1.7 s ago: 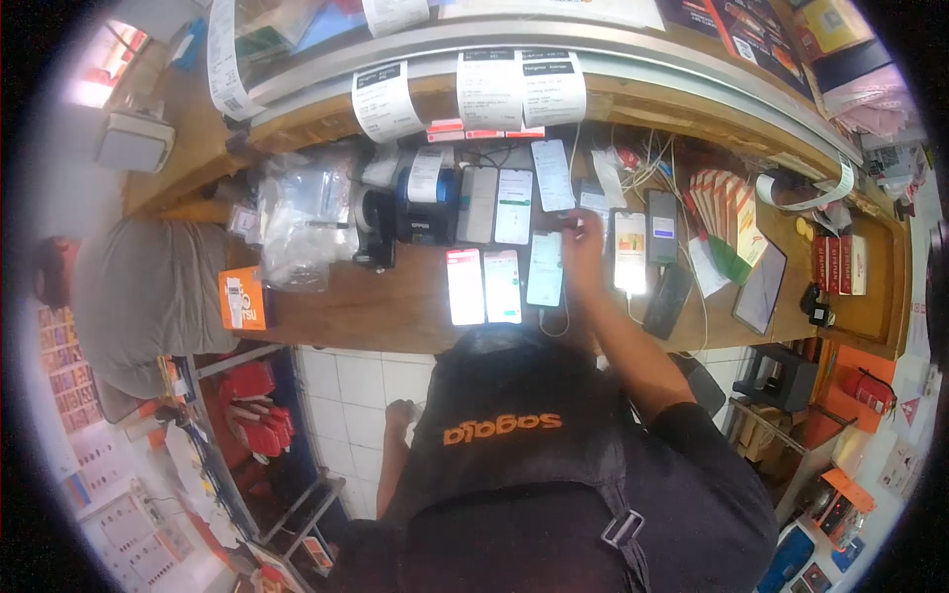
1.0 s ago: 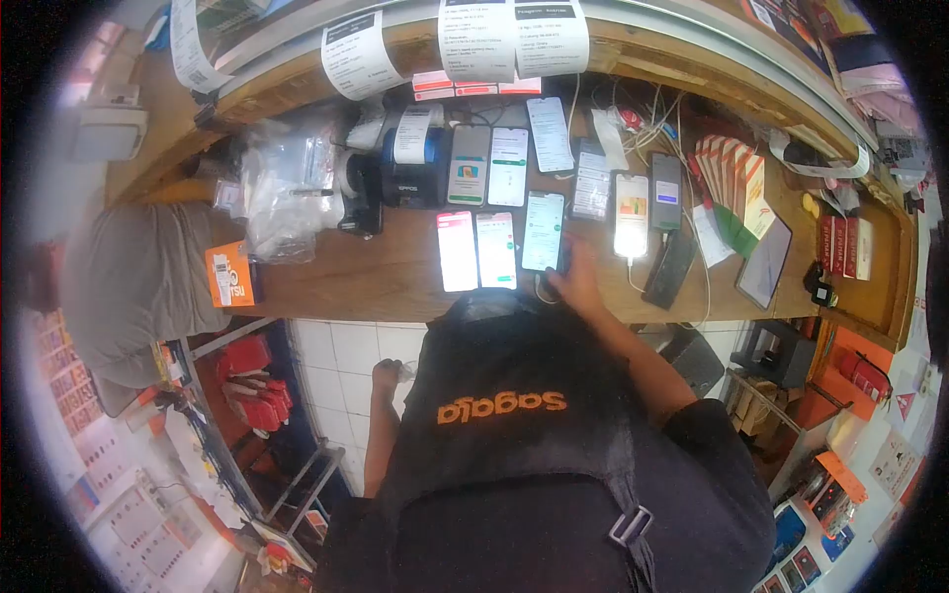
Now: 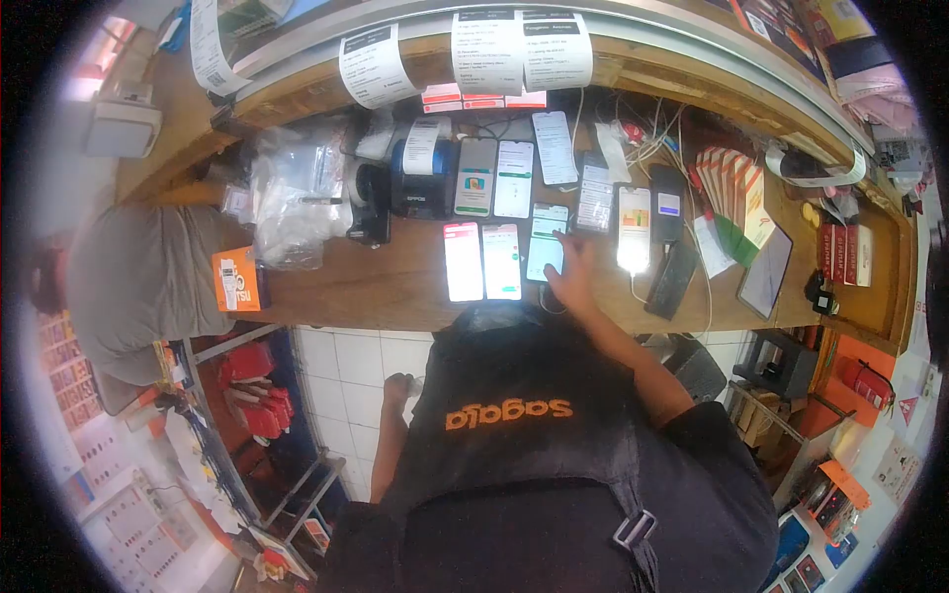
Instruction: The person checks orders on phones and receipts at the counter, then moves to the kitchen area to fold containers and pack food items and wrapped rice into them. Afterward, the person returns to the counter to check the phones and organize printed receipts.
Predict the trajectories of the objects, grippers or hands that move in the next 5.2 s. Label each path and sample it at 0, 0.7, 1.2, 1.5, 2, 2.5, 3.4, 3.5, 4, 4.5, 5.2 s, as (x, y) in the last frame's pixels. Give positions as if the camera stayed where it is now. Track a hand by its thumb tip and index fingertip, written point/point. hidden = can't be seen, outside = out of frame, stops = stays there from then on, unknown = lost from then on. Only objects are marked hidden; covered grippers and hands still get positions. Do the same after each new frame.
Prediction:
plastic bag with yellow-green food boxes: (242, 18) (242, 18) (242, 18) (242, 18) (242, 18) (242, 18) (242, 18) (242, 18) (242, 18) (242, 18) outside
left hand: (412, 381)/(408, 382) (408, 378)/(409, 385) (408, 368)/(405, 369) (409, 367)/(402, 370) (386, 352)/(383, 348) (375, 286)/(345, 282) (386, 271)/(359, 268) stops
right hand: (551, 267)/(559, 233) (647, 234)/(669, 220) (653, 228)/(676, 215) (653, 223)/(674, 210) (679, 205)/(699, 189) (779, 76)/(809, 63) outside unknown

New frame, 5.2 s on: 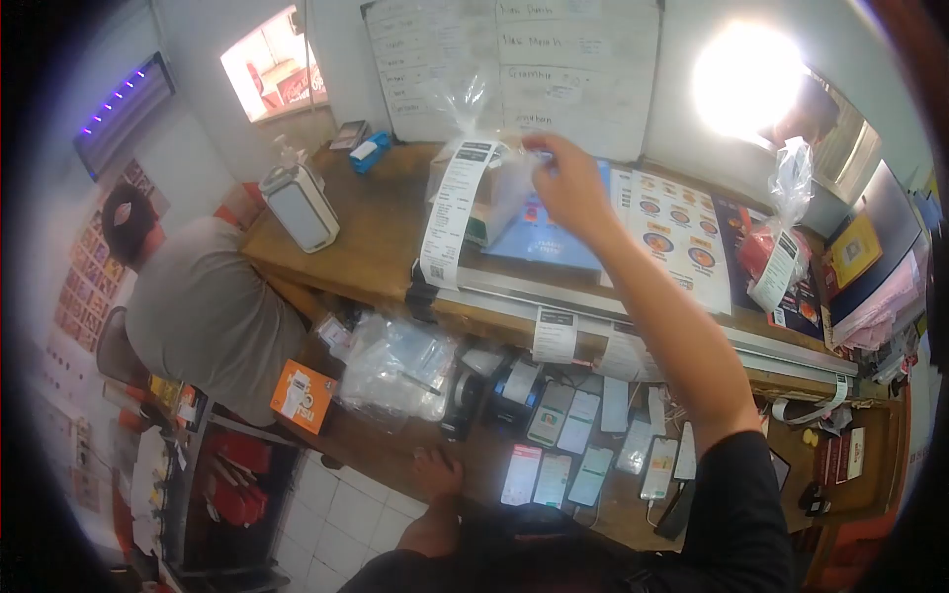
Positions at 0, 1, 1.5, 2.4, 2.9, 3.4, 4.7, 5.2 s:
plastic bag with yellow-green food boxes: (477, 185) (726, 214) (729, 221) (729, 221) hidden hidden hidden hidden
right hand: (538, 171)/(529, 145) (743, 163)/(741, 167) (786, 231)/(787, 224) (791, 326)/(787, 313) (616, 505)/(627, 495) (596, 514)/(612, 498) (639, 505)/(663, 489) (640, 502)/(663, 483)

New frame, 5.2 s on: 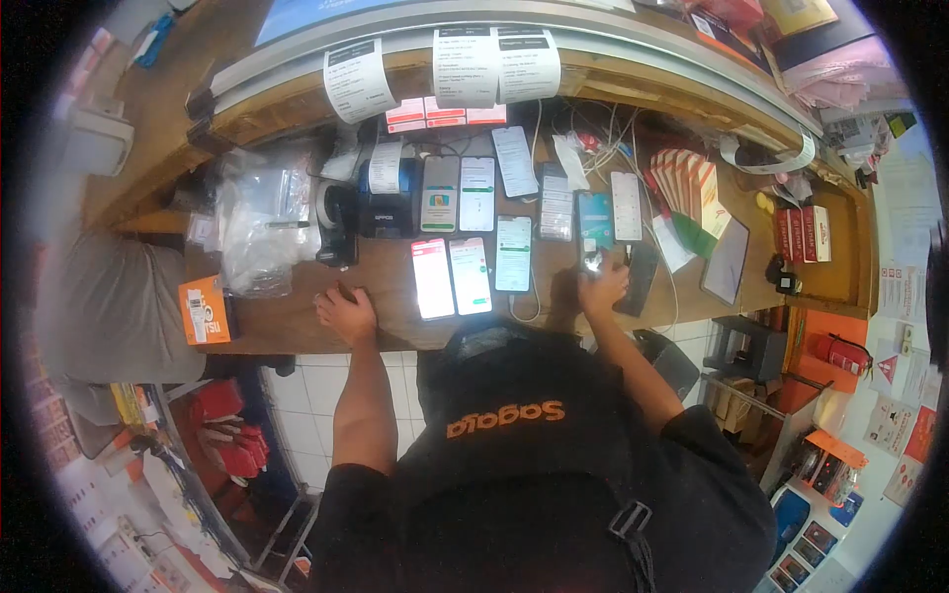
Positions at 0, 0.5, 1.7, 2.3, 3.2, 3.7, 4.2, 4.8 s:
long printed receipt: (385, 166) (385, 166) (385, 166) (385, 166) (385, 166) (378, 168) (382, 158) (312, 269)
left hand: (353, 289)/(333, 285) (353, 290)/(334, 287) (354, 290)/(333, 286) (353, 290)/(333, 286) (354, 290)/(333, 286) (351, 291)/(331, 287) (351, 300)/(333, 292) (273, 318)/(273, 303)
right hand: (584, 277)/(606, 249) (580, 266)/(598, 234) (556, 258)/(560, 232) (557, 259)/(564, 235) (542, 233)/(554, 204) (387, 188)/(394, 172) (380, 155)/(390, 158) (325, 319)/(332, 312)

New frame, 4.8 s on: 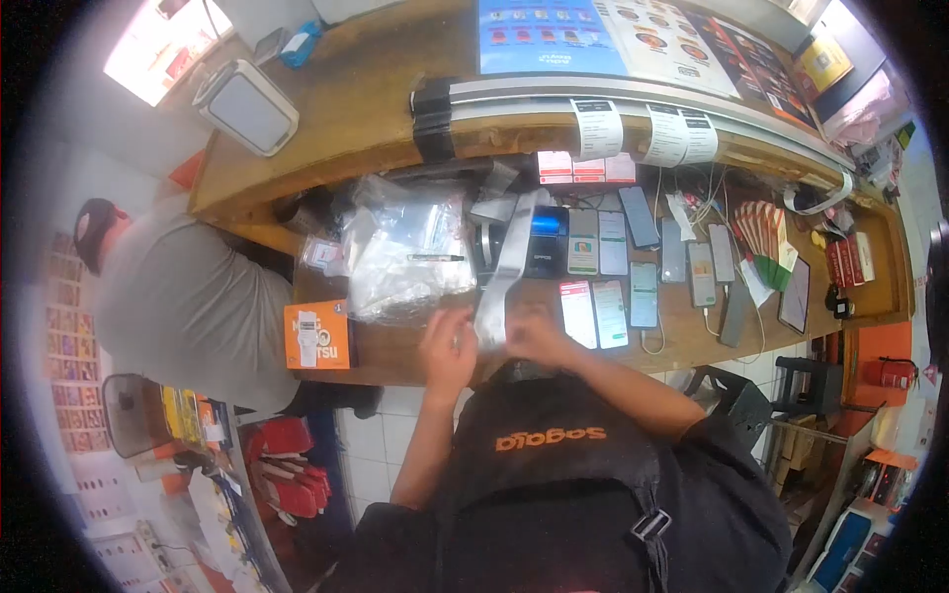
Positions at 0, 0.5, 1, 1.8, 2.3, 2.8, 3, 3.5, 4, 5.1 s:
long printed receipt: (501, 289) (617, 369) (603, 338) (552, 318) (549, 179) (512, 173) (513, 182) (493, 126) (482, 124) (482, 124)
long printed receipt: hidden hidden hidden hidden (594, 277) (539, 298) (539, 304) (546, 269) (529, 223) (530, 269)
left hand: (468, 328)/(472, 313) (556, 350)/(566, 340) (563, 329)/(563, 322) (556, 294)/(553, 288) (495, 133)/(493, 127) (488, 110)/(495, 101) (485, 125)/(499, 113) (476, 142)/(483, 111) (517, 207)/(519, 167) (486, 255)/(488, 251)
right hand: (508, 338)/(515, 331) (712, 385)/(705, 377) (598, 334)/(594, 323) (562, 302)/(565, 291) (597, 240)/(592, 230) (529, 246)/(522, 238) (524, 254)/(516, 246) (553, 255)/(552, 226) (555, 258)/(553, 237) (560, 283)/(556, 272)

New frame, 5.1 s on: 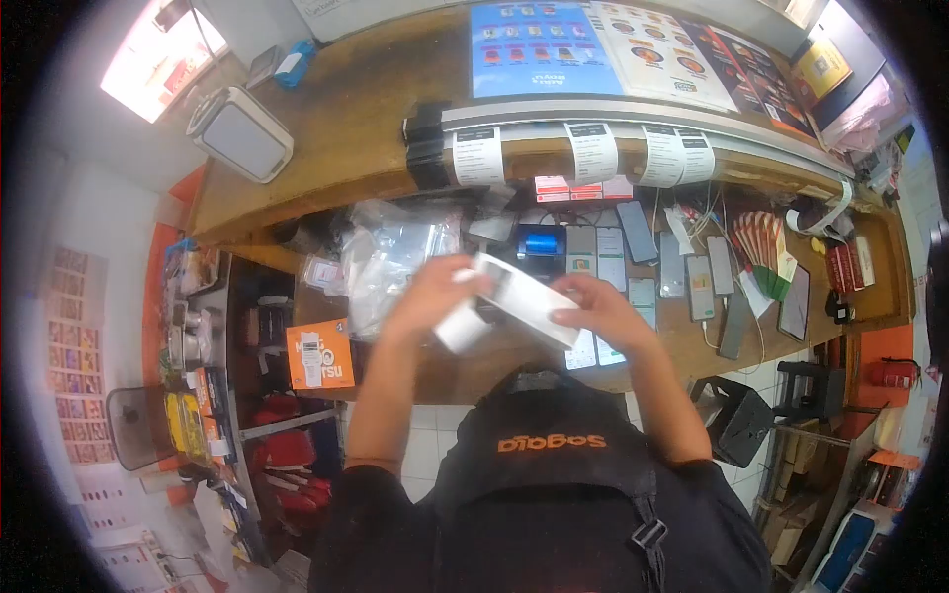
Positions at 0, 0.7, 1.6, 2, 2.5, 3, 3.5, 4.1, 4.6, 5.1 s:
long printed receipt: (525, 299) (535, 329) (574, 211) (558, 213) (573, 158) (584, 245) hidden hidden hidden hidden
short printed order ticket: hidden hidden hidden hidden hidden (557, 512) outside outside hidden hidden
short printed order ticket: hidden hidden hidden hidden hidden (591, 479) outside outside outside hidden
left hand: (482, 283)/(484, 278) (533, 316)/(530, 312) (514, 180)/(515, 164) (529, 144)/(535, 131) (530, 174)/(548, 131) (517, 502)/(491, 483) outside outside unknown
right hand: (556, 311)/(551, 299) (543, 314)/(542, 309) (632, 252)/(626, 243) (562, 286)/(555, 281) (594, 327)/(577, 313) (545, 488)/(532, 479) outside outside outside unknown

